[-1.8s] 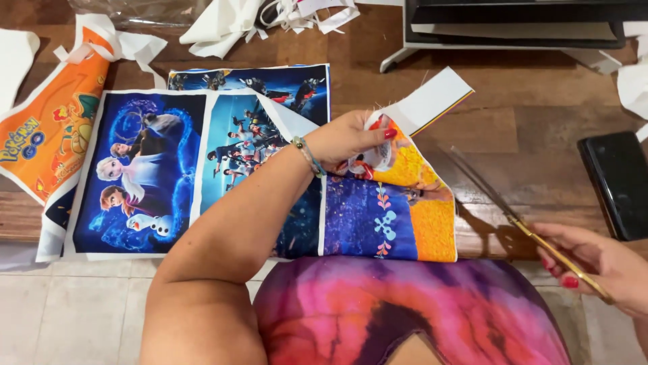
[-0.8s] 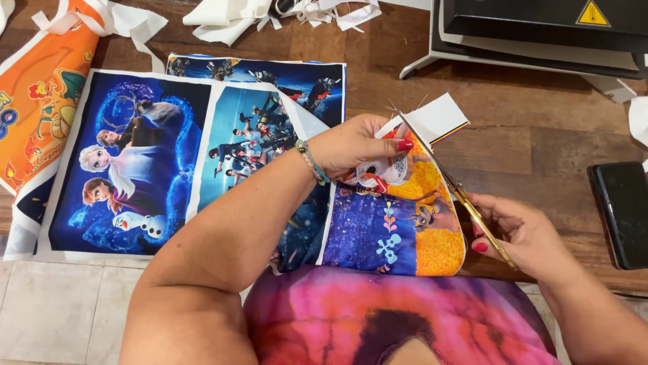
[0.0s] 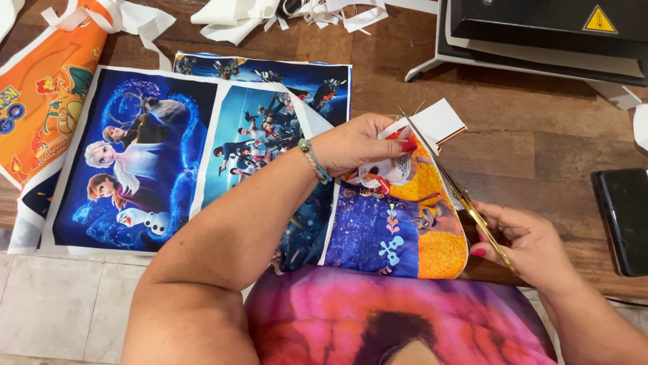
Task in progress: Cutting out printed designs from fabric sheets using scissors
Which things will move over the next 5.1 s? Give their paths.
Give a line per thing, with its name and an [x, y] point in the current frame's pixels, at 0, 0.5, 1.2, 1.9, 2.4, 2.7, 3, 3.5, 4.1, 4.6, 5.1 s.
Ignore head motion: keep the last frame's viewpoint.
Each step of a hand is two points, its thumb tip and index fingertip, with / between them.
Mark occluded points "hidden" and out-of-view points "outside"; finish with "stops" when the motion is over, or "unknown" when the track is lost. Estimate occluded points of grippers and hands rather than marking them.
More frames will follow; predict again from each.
gold-handled scissors: [462, 198] [455, 193] [452, 188] [448, 184] [456, 185] [546, 181] [542, 140] [542, 140] [542, 140] [542, 140] [535, 166]
long fabric sheet with cartoon prints: [200, 165] [199, 166] [198, 165] [199, 165] [200, 164] [205, 167] [205, 166] [209, 152] [199, 155] [244, 158] [239, 162]
purple and orange Coco fabric panel: [400, 213] [399, 215] [399, 214] [398, 216] [398, 216] [392, 236] [393, 238] [387, 234] [395, 193] [438, 166] [451, 174]
white fabric scraps with striped edge: [438, 124] [438, 124] [438, 124] [438, 124] [438, 124] [438, 124] [438, 124] [490, 170] hidden hidden hidden
left hand: [410, 150]/[418, 151] [412, 159]/[414, 162] [414, 157]/[415, 165] [414, 160]/[420, 171] [413, 163]/[425, 174] [402, 192]/[400, 203] [388, 195]/[399, 205] [387, 194]/[382, 204] [443, 136]/[463, 137] [340, 98]/[349, 65] [350, 256]/[377, 212]
right hand: [473, 254]/[473, 206] [468, 248]/[463, 198] [462, 244]/[459, 199] [456, 236]/[456, 194] [465, 239]/[471, 195] [531, 225]/[551, 192] [508, 186]/[510, 156] [456, 169]/[454, 158] [435, 187]/[445, 164] [504, 169]/[498, 147] [577, 209]/[569, 191]

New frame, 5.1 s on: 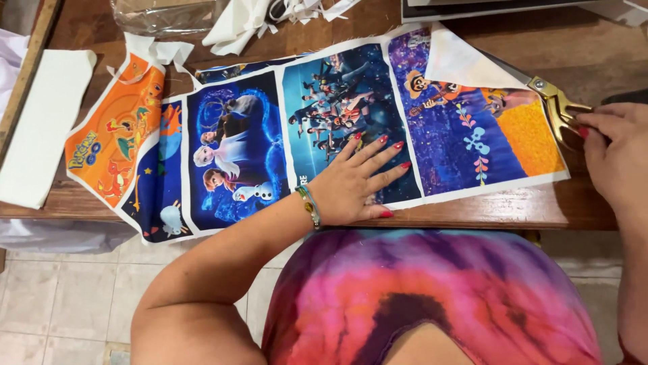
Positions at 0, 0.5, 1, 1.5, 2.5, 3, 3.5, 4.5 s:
gold-handled scissors: [547, 93] [590, 150] [597, 198] [539, 323] [458, 255] [463, 256] [464, 258] [463, 242]
long fabric sheet with cartoon prints: [278, 142] [275, 145] [276, 134] [278, 136] [256, 148] stops
purple and orange Coco fabric panel: [471, 117] [471, 120] [480, 109] [484, 117] [483, 128] stops
left hand: [390, 212]/[407, 167] [399, 239]/[418, 196] [447, 238]/[470, 189] [361, 242]/[379, 184] [390, 253]/[411, 203] [392, 259]/[415, 212] [391, 261]/[415, 214] [392, 263]/[420, 216]
right hand: [591, 130]/[581, 116] [598, 223]/[614, 171] [610, 264]/[609, 229] outside/[560, 337] [485, 310]/[475, 295] [479, 318]/[470, 285] [477, 319]/[472, 294] [479, 297]/[476, 284]

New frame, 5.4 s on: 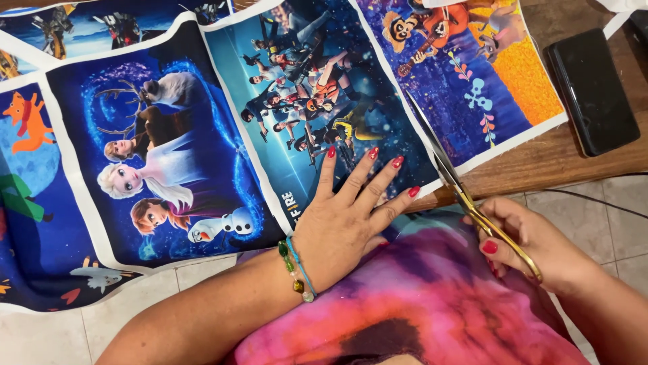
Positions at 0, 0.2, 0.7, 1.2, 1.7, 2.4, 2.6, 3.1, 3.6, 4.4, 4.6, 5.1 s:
gold-handled scissors: [465, 199] [462, 191] [462, 189] [457, 177] [456, 171] [452, 159] [450, 157] [448, 147] [445, 135] [440, 117] [440, 115] [434, 102]
left hand: [387, 244]/[413, 194] [386, 244]/[415, 194] [387, 243]/[415, 194] [391, 241]/[417, 196] [393, 238]/[418, 196] [392, 224]/[420, 196] [391, 224]/[421, 196] [395, 224]/[424, 196] [398, 225]/[427, 197] stops
right hand: [482, 244]/[468, 225] [477, 236]/[467, 219] [476, 232]/[469, 220] [475, 219]/[468, 209] [471, 213]/[465, 203] [465, 194]/[455, 188] [464, 191]/[454, 188] [462, 178]/[455, 181] [462, 166]/[462, 175] [455, 146]/[450, 154] [455, 146]/[452, 153] [452, 128]/[448, 136]

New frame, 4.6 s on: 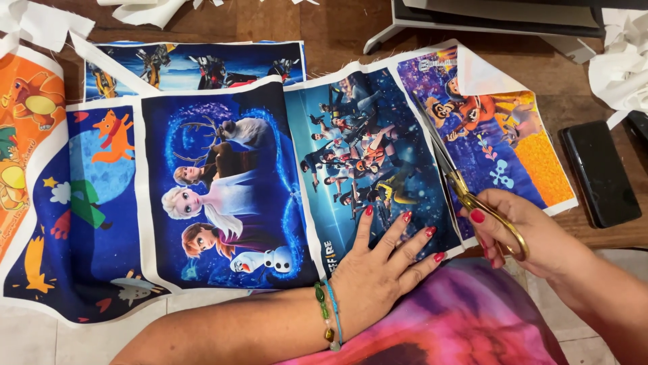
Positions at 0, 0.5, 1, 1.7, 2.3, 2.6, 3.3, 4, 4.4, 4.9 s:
gold-handled scissors: [459, 182] [454, 169] [450, 158] [443, 144] [438, 135] [434, 130] [430, 126] [427, 118] stops
left hand: [413, 281]/[442, 258] [413, 281]/[440, 258] [414, 280]/[441, 257] [414, 279]/[440, 256] [414, 279]/[441, 257] [399, 242]/[411, 193] [391, 238]/[375, 182] stops
right hand: [470, 214]/[465, 219] [469, 196]/[463, 202] [463, 184]/[464, 192] [455, 169]/[468, 180] [448, 155]/[460, 171] [444, 152]/[457, 168] [438, 143]/[454, 162] [434, 138]/[450, 147] stops

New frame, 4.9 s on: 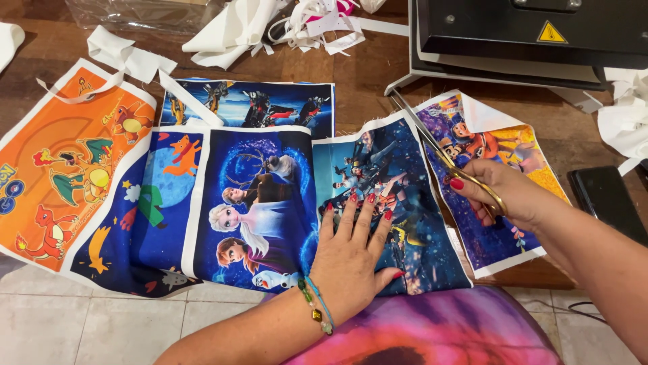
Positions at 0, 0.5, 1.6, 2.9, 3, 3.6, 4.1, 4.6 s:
gold-handled scissors: [448, 162] [445, 156] [437, 146] [432, 150] [434, 151] [485, 167] [562, 192] [626, 174]
long fabric sheet with cartoon prints: [253, 208] [253, 208] [253, 208] [201, 200] [201, 198] [199, 185] stops
purple and orange Coco fabric panel: [491, 170] [491, 170] [491, 170] [491, 170] [491, 170] [491, 170] [480, 173] [455, 191]
left hand: [401, 273]/[389, 219] [402, 273]/[390, 218] [400, 271]/[390, 217] [346, 161]/[339, 97] [375, 166]/[364, 102] [360, 103]/[352, 89] [487, 233]/[494, 180] [438, 160]/[432, 125]
right hand: [454, 183]/[466, 190] [455, 182]/[466, 186] [448, 170]/[451, 174] [454, 189]/[454, 179] [455, 191]/[454, 180] [596, 219]/[509, 203] outside/[563, 214] outside/[626, 203]

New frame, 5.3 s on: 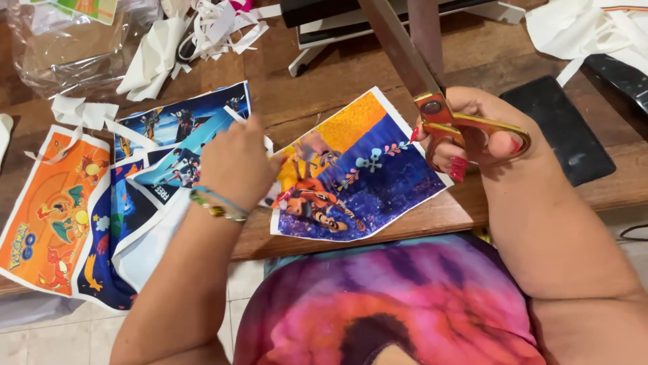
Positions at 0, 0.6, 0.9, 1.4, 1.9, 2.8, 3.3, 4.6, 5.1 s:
gold-handled scissors: [433, 108] [573, 228] [552, 213] [471, 137] [471, 137] [484, 161] [533, 237] [499, 247] [500, 245]
purple and orange Coco fabric panel: [354, 170] [346, 164] [333, 172] [326, 166] [326, 166] [326, 166] [324, 162] [337, 177] [337, 177]
left hand: [294, 163]/[264, 142] [386, 208]/[403, 159] [377, 205]/[388, 153] [372, 200]/[380, 147] [374, 200]/[381, 144] [377, 224]/[397, 169] [372, 195]/[396, 170] [373, 231]/[387, 173] [373, 232]/[386, 174]
right hand: [509, 145]/[421, 137] [553, 289]/[600, 228] [530, 262]/[564, 220] [505, 138]/[545, 104] [498, 128]/[556, 83] [498, 224]/[501, 198] [555, 298]/[542, 244] [503, 295]/[496, 260] [505, 293]/[502, 266]

